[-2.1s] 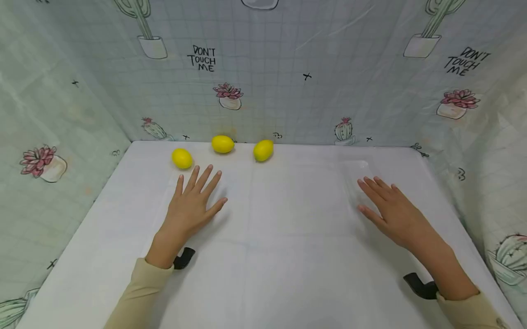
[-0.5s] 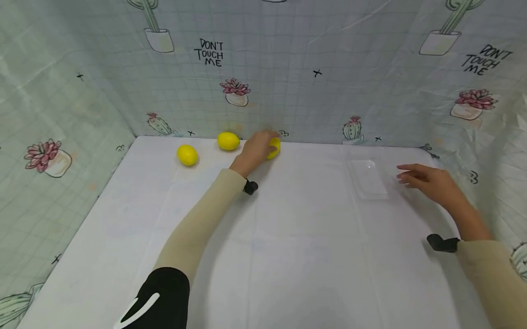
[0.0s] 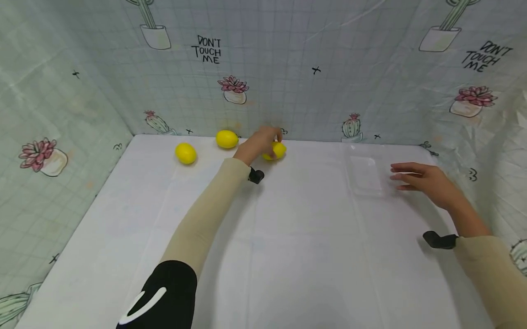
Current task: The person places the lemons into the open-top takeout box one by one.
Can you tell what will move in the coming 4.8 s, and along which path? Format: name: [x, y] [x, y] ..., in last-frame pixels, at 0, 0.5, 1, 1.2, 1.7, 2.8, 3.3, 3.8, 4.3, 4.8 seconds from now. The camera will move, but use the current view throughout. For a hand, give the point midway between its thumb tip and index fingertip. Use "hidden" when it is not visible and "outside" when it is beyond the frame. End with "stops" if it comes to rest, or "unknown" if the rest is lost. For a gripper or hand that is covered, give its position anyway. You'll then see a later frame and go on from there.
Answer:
yellow lemon: [275, 151] [274, 152] [282, 147] [295, 149] [316, 155] [354, 147] [369, 136] [367, 146] [368, 149] [364, 156]
left hand: [277, 149] [274, 151] [285, 149] [298, 150] [320, 157] [359, 148] [371, 140] [370, 147] stops
right hand: [394, 172] [387, 168] [385, 167] [384, 167] [386, 165] [381, 166] stops

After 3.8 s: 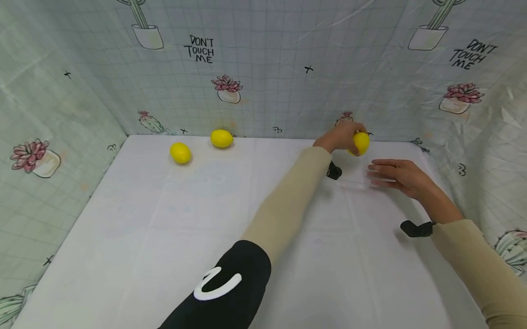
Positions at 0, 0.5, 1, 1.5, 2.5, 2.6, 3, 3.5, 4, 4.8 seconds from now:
yellow lemon: [359, 143] [361, 147] [357, 153] [352, 156] stops
left hand: [362, 144] [363, 148] [361, 146] [333, 137] [248, 152] [239, 152] [197, 151] [176, 155] [173, 161] [183, 157]

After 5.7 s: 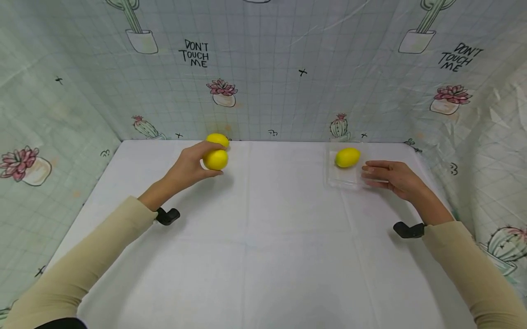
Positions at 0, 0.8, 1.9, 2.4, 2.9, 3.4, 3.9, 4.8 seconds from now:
yellow lemon: [216, 160] [237, 170] [249, 173] [258, 172] [273, 169] [285, 165] [303, 159] [317, 155]
left hand: [220, 162] [243, 174] [255, 176] [265, 175] [279, 172] [292, 167] [310, 161] [325, 156]

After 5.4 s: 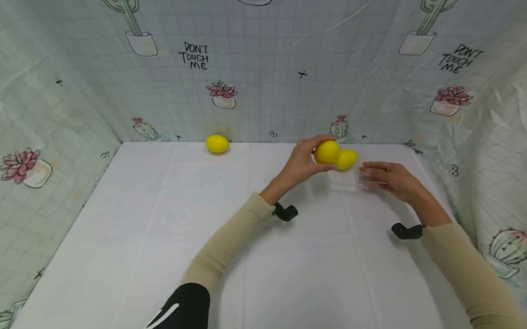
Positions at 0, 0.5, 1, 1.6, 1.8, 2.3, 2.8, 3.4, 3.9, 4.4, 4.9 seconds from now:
yellow lemon: [327, 153] [334, 148] [339, 149] [338, 156] [337, 160] [336, 166] stops
left hand: [335, 153] [339, 148] [343, 149] [339, 155] [339, 157] [338, 160] [327, 152] [250, 142] [216, 140] [218, 145] [219, 151]

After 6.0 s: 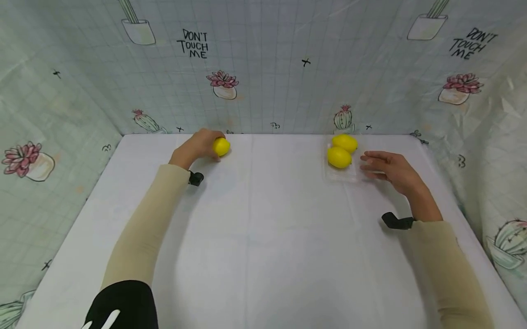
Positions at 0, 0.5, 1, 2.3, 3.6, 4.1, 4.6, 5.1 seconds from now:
yellow lemon: [221, 147] [232, 148] [258, 148] [282, 148] [304, 140] [322, 141] [333, 143] [339, 138]
left hand: [220, 150] [231, 150] [260, 151] [287, 150] [309, 142] [327, 142] [339, 143] [345, 137]

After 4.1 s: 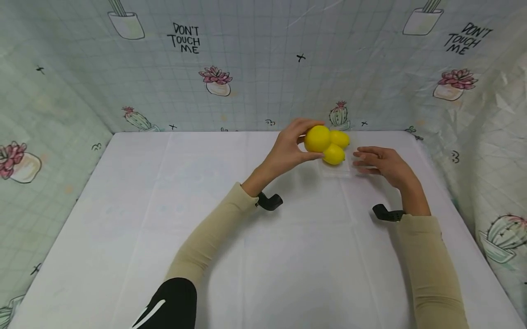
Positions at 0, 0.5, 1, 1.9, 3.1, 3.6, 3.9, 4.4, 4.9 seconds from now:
yellow lemon: [318, 139] [329, 140] [335, 135] [341, 133] [353, 130] [355, 135] [355, 140] [346, 151] [346, 151]
left hand: [323, 140] [335, 141] [341, 134] [344, 130] [354, 130] [355, 136] [356, 141] [353, 146] [352, 144]

